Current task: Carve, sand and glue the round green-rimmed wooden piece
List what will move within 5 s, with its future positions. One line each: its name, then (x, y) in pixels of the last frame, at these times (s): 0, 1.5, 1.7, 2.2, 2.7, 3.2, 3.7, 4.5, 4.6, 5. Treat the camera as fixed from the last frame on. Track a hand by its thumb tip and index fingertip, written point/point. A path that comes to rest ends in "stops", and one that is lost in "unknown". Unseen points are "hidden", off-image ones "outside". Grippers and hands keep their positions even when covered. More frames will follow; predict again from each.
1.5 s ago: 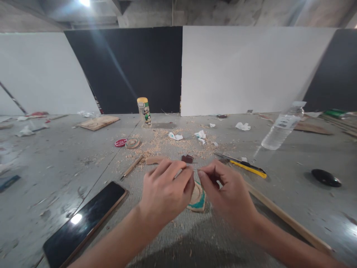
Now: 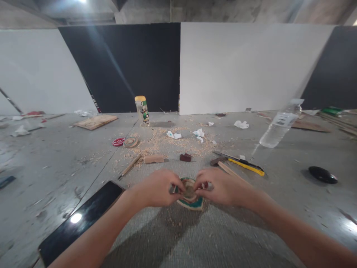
round green-rimmed wooden piece: (190, 194) (194, 168) (196, 170) (196, 172) (195, 179) (194, 175) (193, 169) (192, 166) stops
thin metal wire ring: (189, 192) (194, 169) (195, 170) (196, 172) (196, 180) (194, 176) (194, 171) (193, 167) stops
left hand: (180, 195)/(187, 196) (188, 163)/(185, 150) (190, 163)/(187, 152) (190, 171)/(192, 152) (188, 181)/(197, 165) (184, 179)/(194, 157) (188, 171)/(188, 151) (186, 169)/(188, 149) (185, 169)/(187, 148) (185, 167)/(186, 146)
right hand: (198, 190)/(195, 197) (197, 163)/(196, 167) (199, 160)/(198, 167) (203, 162)/(203, 171) (206, 172)/(203, 179) (205, 172)/(197, 168) (203, 171)/(195, 162) (202, 171)/(194, 154) (201, 170)/(194, 153) (201, 170)/(195, 151)

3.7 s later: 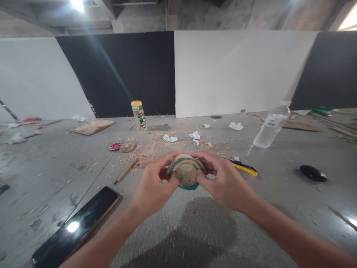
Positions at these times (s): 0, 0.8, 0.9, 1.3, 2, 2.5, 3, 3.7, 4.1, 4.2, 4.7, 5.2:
left hand: (180, 174)/(181, 154) (178, 172)/(181, 152) (178, 172)/(180, 152) (177, 170)/(179, 150) (180, 172)/(176, 148) (183, 179)/(178, 150) (180, 184)/(179, 155) (180, 181)/(180, 153) (181, 177)/(180, 151) (181, 178)/(180, 151) (178, 179)/(175, 151) (176, 183)/(190, 166)
right hand: (196, 173)/(188, 165) (194, 173)/(186, 157) (193, 173)/(186, 157) (193, 173)/(187, 154) (194, 174)/(187, 154) (195, 175)/(188, 158) (192, 181)/(187, 163) (193, 178)/(187, 160) (192, 177)/(186, 157) (193, 177)/(186, 157) (190, 174)/(183, 156) (193, 176)/(183, 159)

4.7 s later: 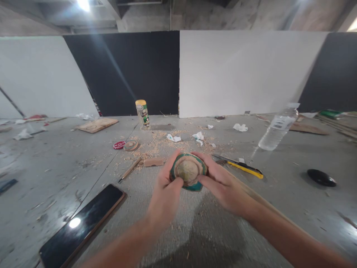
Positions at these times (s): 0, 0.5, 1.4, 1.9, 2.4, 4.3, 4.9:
round green-rimmed wooden piece: (189, 171) (191, 172) (189, 194) (187, 196) (185, 195) (182, 205) (186, 206)
thin metal wire ring: (188, 171) (190, 173) (188, 193) (186, 194) (183, 193) (181, 204) (186, 206)
wooden-handled carving knife: (131, 169) (131, 169) (131, 169) (131, 169) (131, 169) (126, 165) (208, 173)
left hand: (184, 179)/(181, 151) (182, 183)/(196, 166) (180, 196)/(187, 188) (178, 197)/(185, 186) (176, 193)/(182, 188) (175, 229)/(180, 216) (183, 237)/(189, 220)
right hand: (196, 174)/(189, 156) (199, 176)/(189, 159) (193, 189)/(185, 186) (192, 193)/(187, 192) (187, 193)/(184, 189) (138, 161)/(137, 159) (198, 179)/(204, 184)

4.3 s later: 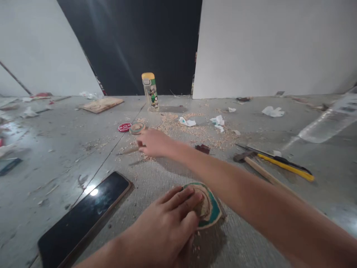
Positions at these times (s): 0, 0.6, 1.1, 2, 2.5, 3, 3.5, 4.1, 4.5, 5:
round green-rimmed wooden piece: (201, 205) (210, 211) (211, 208) stops
thin metal wire ring: (200, 203) (209, 210) (209, 207) stops
wooden-handled carving knife: (132, 150) (236, 168) (242, 183) (244, 185) (241, 181) (240, 179) (240, 179) (240, 179) (234, 174) (235, 170)
left hand: (193, 236)/(199, 217) (205, 248)/(212, 225) (201, 244)/(210, 229) (197, 249)/(214, 232) (189, 239)/(207, 228) (182, 237)/(204, 224) (187, 238)/(205, 225) (184, 232)/(205, 224) (172, 234)/(204, 226) (172, 233)/(204, 227)
right hand: (146, 147)/(144, 145) (224, 175)/(231, 182) (222, 193)/(240, 204) (220, 195)/(237, 206) (219, 193)/(231, 201) (218, 194)/(230, 201) (218, 194)/(231, 202) (219, 192)/(231, 202) (215, 185)/(224, 195) (214, 181)/(223, 189)

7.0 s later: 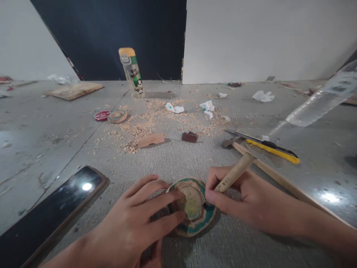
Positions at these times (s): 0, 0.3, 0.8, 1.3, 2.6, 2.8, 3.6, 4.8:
thin metal wire ring: (191, 203) (191, 203) (191, 203) (191, 203) (189, 198) (192, 203) (193, 194) (195, 243)
wooden-handled carving knife: (233, 175) (234, 176) (234, 173) (236, 172) (203, 169) stops
left hand: (159, 234)/(189, 219) (161, 234)/(190, 217) (160, 233)/(184, 218) (157, 232)/(182, 214) (184, 189)/(183, 205) (187, 192)/(184, 210) (184, 190)/(180, 212) (199, 263)/outside
right hand: (205, 194)/(218, 205) (204, 195)/(218, 208) (205, 189)/(220, 200) (205, 185)/(220, 198) (195, 186)/(200, 197) (200, 191)/(207, 203) (206, 200)/(215, 210) (192, 234)/(206, 245)

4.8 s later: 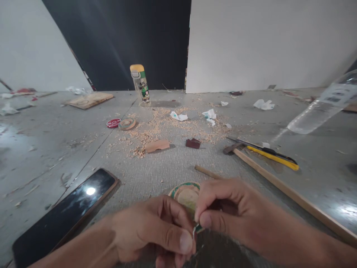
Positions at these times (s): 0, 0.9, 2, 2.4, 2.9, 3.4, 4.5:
thin metal wire ring: (197, 232) (193, 204) (193, 216) (191, 215) (191, 208) (190, 211) (189, 205)
left hand: (199, 241)/(188, 253) (192, 204)/(187, 224) (199, 224)/(184, 235) (177, 213)/(179, 222) (171, 203)/(178, 212) (175, 202)/(174, 213) (176, 195)/(175, 206)
right hand: (194, 225)/(205, 233) (198, 195)/(197, 207) (199, 207)/(202, 225) (197, 206)/(201, 224) (197, 203)/(206, 223) (189, 213)/(207, 224) (195, 199)/(206, 212)

